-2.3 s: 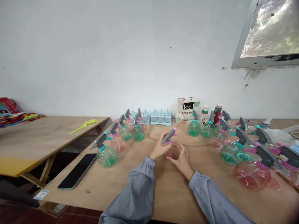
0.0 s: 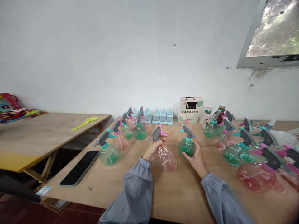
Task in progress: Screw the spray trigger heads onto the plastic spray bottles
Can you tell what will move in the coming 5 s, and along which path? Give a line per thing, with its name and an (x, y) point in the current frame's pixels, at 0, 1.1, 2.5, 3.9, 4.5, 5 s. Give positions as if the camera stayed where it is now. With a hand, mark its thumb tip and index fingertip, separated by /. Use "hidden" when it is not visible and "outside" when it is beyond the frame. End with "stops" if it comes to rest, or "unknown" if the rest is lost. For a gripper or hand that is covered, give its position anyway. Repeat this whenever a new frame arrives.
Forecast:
pink spray bottle: (165, 154) hidden (138, 141) stops
green spray bottle: (187, 145) (187, 145) (169, 162) (170, 168) (162, 164) (129, 158)
pink spray bottle: (258, 174) (258, 174) (246, 172) (193, 145) stops
right hand: (182, 151)/(192, 142) (183, 151)/(192, 142) (233, 170)/(253, 162) (189, 149)/(198, 139) (189, 149)/(198, 139) (187, 150)/(197, 140)

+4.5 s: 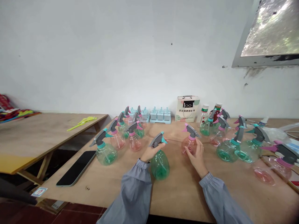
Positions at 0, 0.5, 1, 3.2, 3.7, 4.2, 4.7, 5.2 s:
green spray bottle: (159, 161) (127, 156) (127, 153) stops
pink spray bottle: (190, 143) (189, 143) (188, 145) hidden (172, 158) (163, 150) (160, 130) (152, 121)
green spray bottle: (228, 149) (228, 149) (228, 149) (200, 144) (200, 144) (199, 144) (197, 144) (191, 145)
left hand: (167, 143)/(166, 138) (130, 142)/(127, 142) (146, 145)/(136, 138) unknown
right hand: (186, 147)/(195, 137) (184, 148)/(194, 138) (184, 149)/(193, 140) (193, 145)/(205, 138) (193, 145)/(205, 138) (193, 145)/(204, 138) (191, 146)/(202, 139) (187, 149)/(197, 141)

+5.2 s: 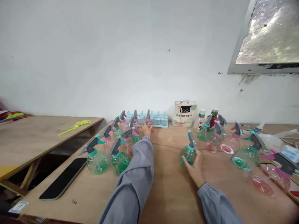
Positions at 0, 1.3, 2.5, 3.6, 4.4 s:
green spray bottle: (188, 154) (161, 167) (160, 172) (162, 170) (156, 166)
pink spray bottle: (214, 141) hidden (194, 149) stops
left hand: (154, 125)/(145, 120) (168, 160)/(169, 142) (162, 151)/(164, 140) (160, 147)/(160, 146) (160, 146)/(159, 143)

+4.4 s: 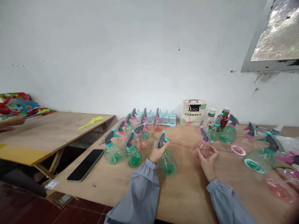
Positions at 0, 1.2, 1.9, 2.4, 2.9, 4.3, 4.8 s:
green spray bottle: (166, 159) (158, 131) stops
pink spray bottle: (203, 149) (201, 148) (174, 158) (174, 163) (173, 166) (171, 159) (153, 142)
green spray bottle: (214, 131) (214, 131) (215, 130) (208, 136) (203, 153) (199, 156) (199, 156)
left hand: (169, 142)/(168, 140) (163, 129)/(154, 124) (177, 148)/(176, 137) (176, 145)/(177, 142) (177, 145)/(177, 146) (171, 141)/(171, 141) (159, 131)/(156, 130)
right hand: (197, 149)/(210, 146) (195, 151)/(206, 146) (207, 130)/(218, 128) (203, 134)/(213, 131) (199, 152)/(208, 146) (195, 156)/(204, 148) (195, 156)/(204, 148)

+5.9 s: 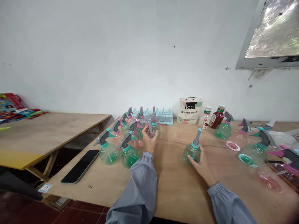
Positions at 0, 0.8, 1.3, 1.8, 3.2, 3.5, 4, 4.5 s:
green spray bottle: (192, 152) (176, 164) (168, 167) (169, 167) (161, 158) (151, 158) (152, 157) (148, 153)
pink spray bottle: (279, 174) (279, 174) (260, 173) (248, 172) (200, 155) (200, 154) (199, 154) (196, 154)
left hand: (157, 130)/(148, 126) (184, 158)/(185, 142) (168, 147)/(175, 145) (169, 144)/(171, 146) (169, 147)/(167, 140) (158, 145)/(154, 139) (156, 161)/(138, 156) (152, 149)/(142, 141)
right hand: (189, 155)/(196, 144) (179, 170)/(179, 154) unknown

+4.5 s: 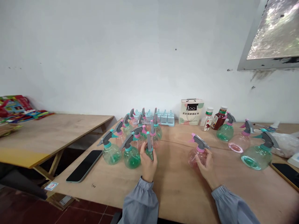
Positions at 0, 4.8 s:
pink spray bottle: (198, 155) (183, 173)
green spray bottle: (257, 155) (224, 154)
left hand: (154, 150)/(144, 142) (174, 146)/(174, 146)
right hand: (196, 156)/(202, 149) (218, 151)/(225, 146)

